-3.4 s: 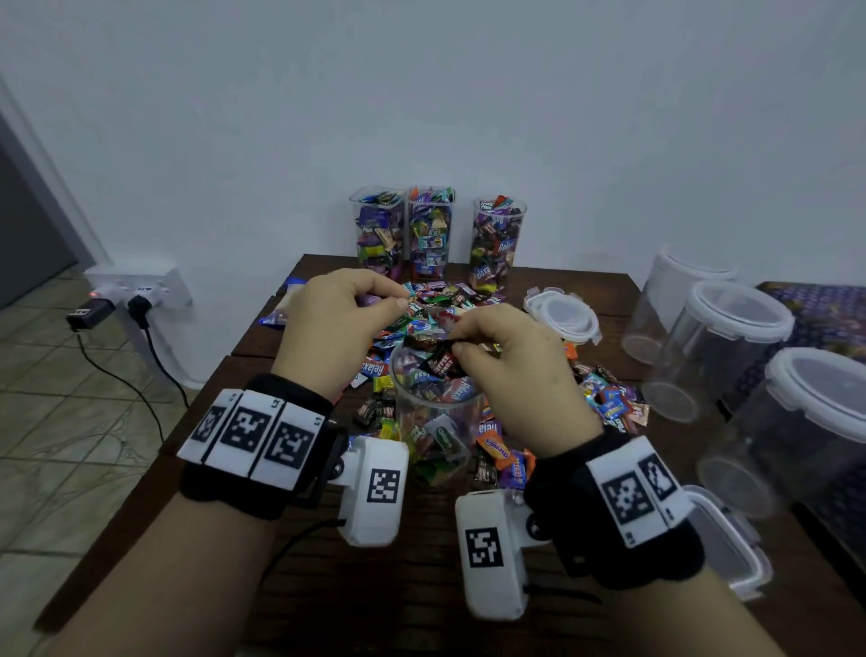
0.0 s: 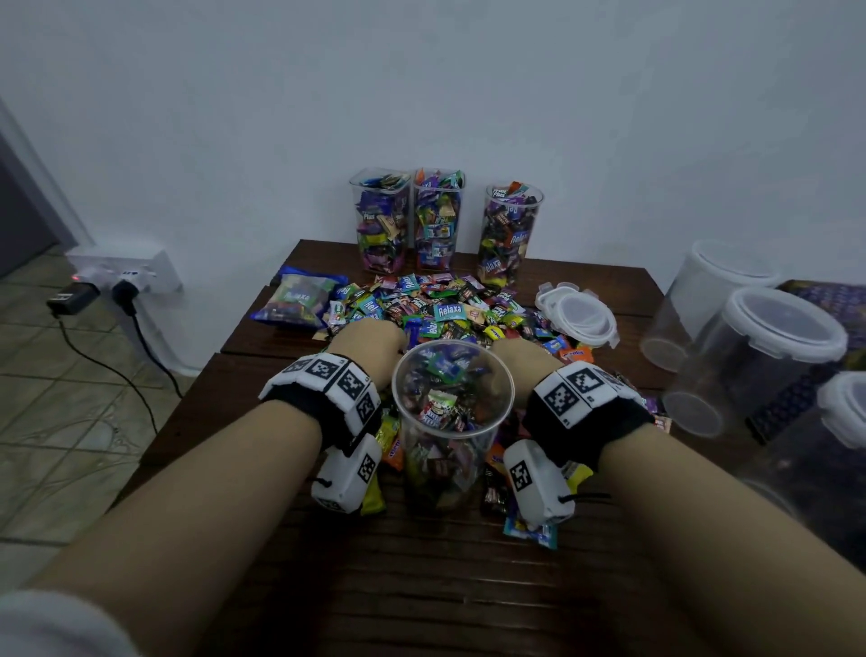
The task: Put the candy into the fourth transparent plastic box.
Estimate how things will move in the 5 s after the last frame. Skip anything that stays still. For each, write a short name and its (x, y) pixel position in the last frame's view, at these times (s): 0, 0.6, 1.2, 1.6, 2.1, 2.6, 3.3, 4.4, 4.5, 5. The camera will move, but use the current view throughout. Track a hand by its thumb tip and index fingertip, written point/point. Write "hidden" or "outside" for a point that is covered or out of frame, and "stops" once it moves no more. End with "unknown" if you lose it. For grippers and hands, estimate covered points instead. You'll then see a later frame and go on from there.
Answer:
handful of candies with blue-purple wrapper: hidden (380, 273) (386, 280) (392, 283) (390, 282) (453, 327) hidden hidden hidden hidden
handful of candies with orange and blue wrappers: hidden (520, 323) (512, 320) (469, 353) hidden hidden hidden hidden hidden hidden
left hand: (403, 353)/(388, 360) (394, 293)/(395, 303) (400, 310)/(407, 315) (407, 315)/(414, 319) (411, 314)/(417, 312) (435, 354)/(451, 350) (367, 322)/(369, 315) (406, 419)/(401, 405) (404, 420)/(396, 414) (393, 403)/(384, 419)
right hand: (475, 376)/(488, 394) (503, 326)/(491, 321) (489, 317)/(469, 294) (450, 357)/(429, 321) (465, 350)/(458, 315) (428, 448)/(466, 366) (469, 466)/(480, 367) (484, 468)/(482, 398) (487, 464)/(482, 411) (501, 423)/(496, 422)

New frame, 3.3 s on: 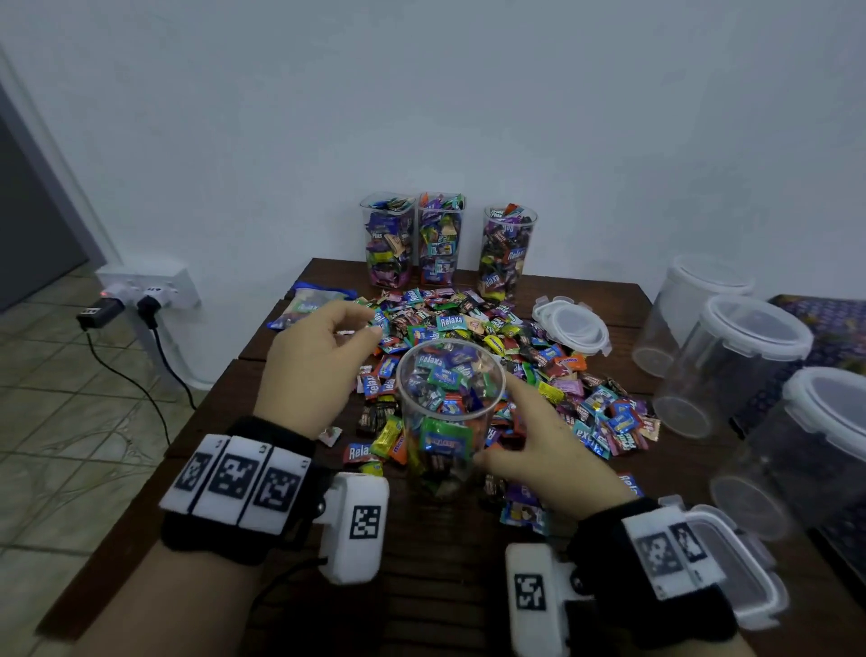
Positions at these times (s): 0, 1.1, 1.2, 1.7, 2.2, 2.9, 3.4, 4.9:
handful of candies with dark wrapper: hidden hidden hidden hidden hidden (383, 307) (402, 297) hidden
left hand: (375, 323)/(376, 317) (409, 418)/(405, 407) (407, 419)/(400, 415) (397, 402)/(389, 417) (390, 381)/(380, 399) (383, 311)/(393, 316) (403, 305)/(419, 299) (384, 370)/(393, 343)
right hand: (466, 452)/(476, 364) (482, 463)/(481, 401) (484, 460)/(481, 413) (498, 422)/(494, 422) (510, 403)/(494, 405) (479, 319)/(460, 305) (437, 357)/(427, 340) (452, 458)/(471, 388)

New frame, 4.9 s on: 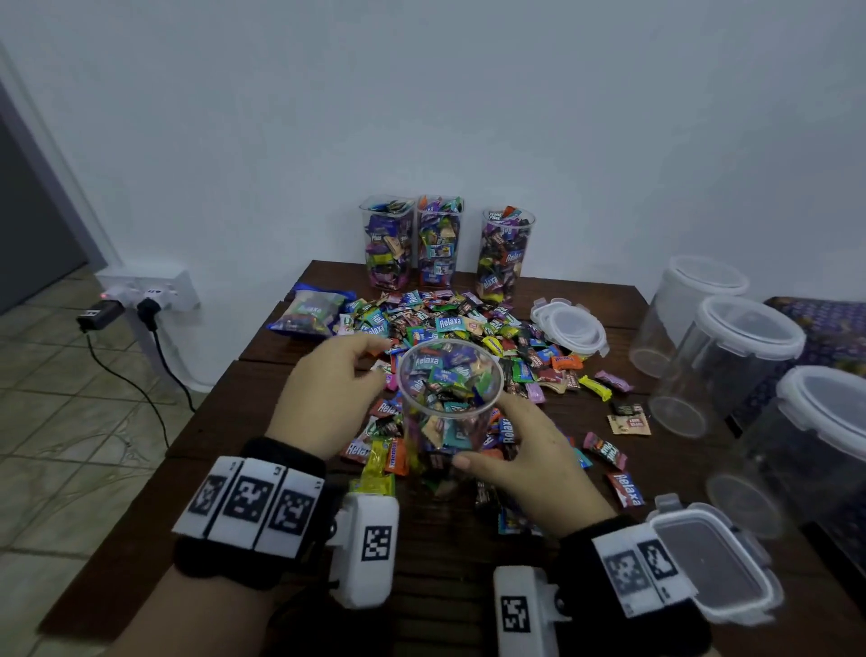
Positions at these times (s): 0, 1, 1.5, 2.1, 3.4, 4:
handful of candies with black wrapper: hidden hidden hidden (369, 384) (413, 305) (458, 333)
left hand: (384, 369)/(393, 343) (390, 439)/(398, 443) (381, 434)/(377, 436) (378, 397)/(378, 383) (415, 315)/(420, 299) (458, 343)/(466, 327)
right hand: (451, 457)/(470, 387) (515, 466)/(499, 429) (514, 451)/(511, 444) (537, 410)/(524, 408) (450, 350)/(438, 301) (427, 429)/(467, 330)

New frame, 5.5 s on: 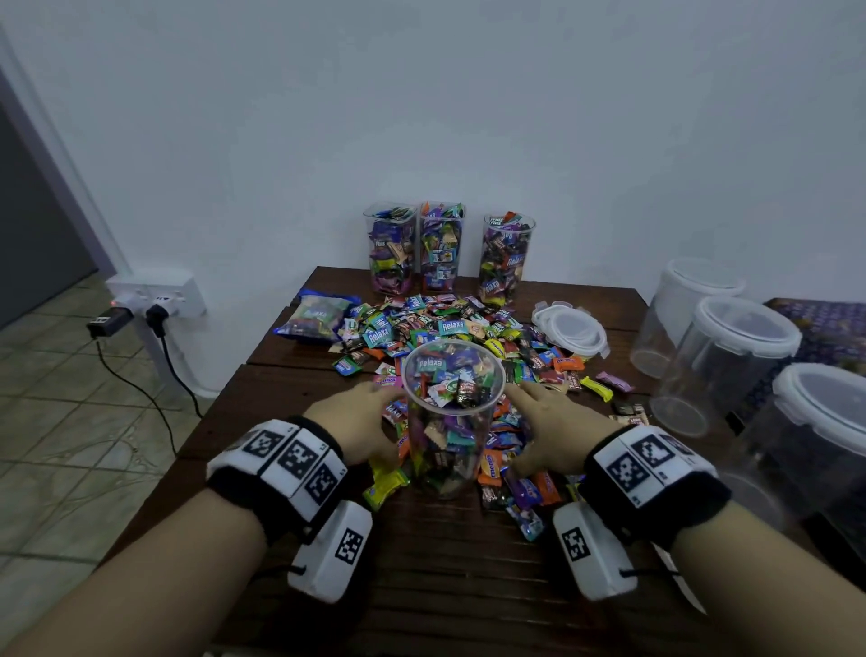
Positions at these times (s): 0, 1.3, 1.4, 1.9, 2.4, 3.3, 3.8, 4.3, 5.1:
handful of candies with orange wrapper: hidden hidden hidden (389, 381) (406, 320) (446, 354) (467, 364) stops
left hand: (397, 459)/(406, 396) (400, 427)/(408, 434) (396, 426)/(402, 435) (382, 383)/(388, 384) (413, 320)/(415, 316) (448, 337)/(454, 333) (448, 337)/(460, 333) (401, 338)/(402, 335) (439, 369)/(424, 312)
right hand: (504, 473)/(496, 377) (515, 437)/(504, 425) (521, 430)/(511, 427) (542, 408)/(530, 410) (504, 326)/(485, 322) (441, 424)/(483, 330) (437, 429)/(474, 343) (503, 425)/(496, 362) (467, 367)/(483, 321)

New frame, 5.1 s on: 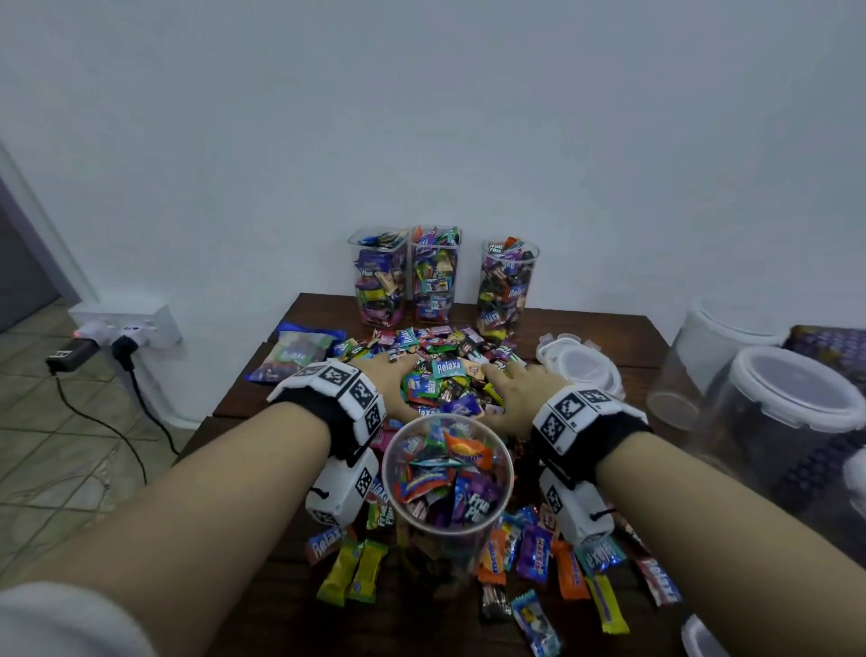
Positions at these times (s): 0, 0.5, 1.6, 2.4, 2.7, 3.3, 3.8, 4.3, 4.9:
handful of candies with green and tan wrappers: hidden hidden (498, 364) (516, 371) (469, 394) (459, 464) hidden hidden hidden
handful of candies with teal wrapper: hidden hidden hidden (385, 361) (390, 366) (397, 380) (415, 361) (463, 397) (457, 438)
left hand: (433, 424)/(417, 352) (424, 423)/(434, 380) (421, 356)/(410, 363) (403, 359)/(386, 370) (411, 370)/(398, 375) (417, 382)/(401, 386) (437, 368)/(431, 350) (491, 408)/(483, 400) (461, 412)/(475, 397)
right hand: (466, 421)/(482, 363) (467, 434)/(463, 388) (507, 383)/(500, 388) (533, 377)/(514, 376) (478, 399)/(465, 398) (472, 437)/(431, 424) (426, 554)/(474, 404) (430, 541)/(464, 430) (427, 542)/(455, 442)

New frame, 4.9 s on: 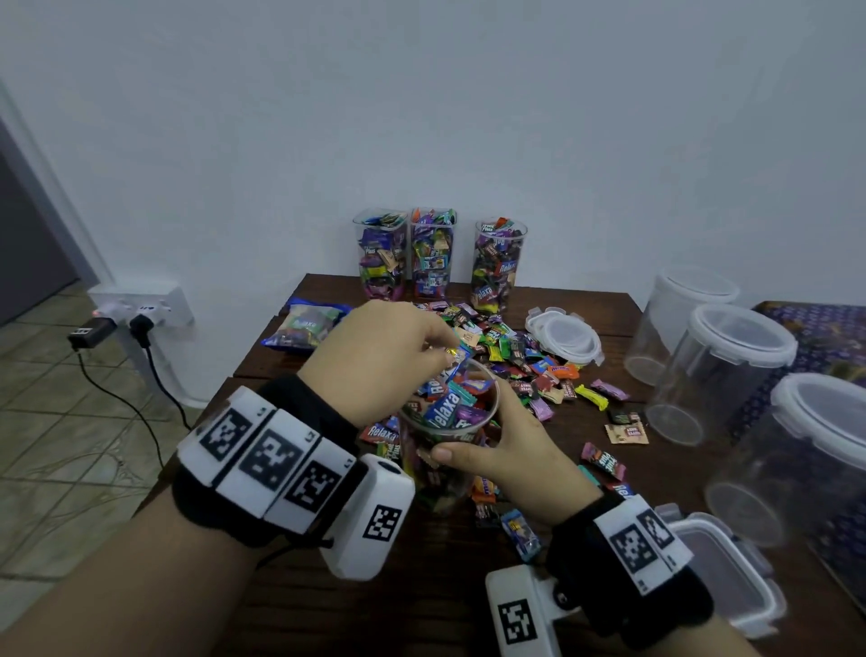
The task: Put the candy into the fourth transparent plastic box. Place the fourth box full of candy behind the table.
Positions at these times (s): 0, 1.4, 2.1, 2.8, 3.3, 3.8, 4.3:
round clear plastic container: (447, 429) (448, 429) (439, 400) (346, 243) (335, 248) (341, 246) (348, 245)
left hand: (457, 342)/(468, 335) (469, 378)/(457, 326) (475, 397)/(426, 298) (370, 213)/(308, 201) (355, 225)/(287, 213) (392, 211)/(340, 173) (585, 266)/(552, 216)
right hand: (429, 448)/(451, 372) (481, 442)/(500, 397) (491, 440)/(509, 399) (495, 429)/(504, 396) (492, 422)/(502, 392) (493, 426)/(500, 395) (487, 435)/(501, 394)

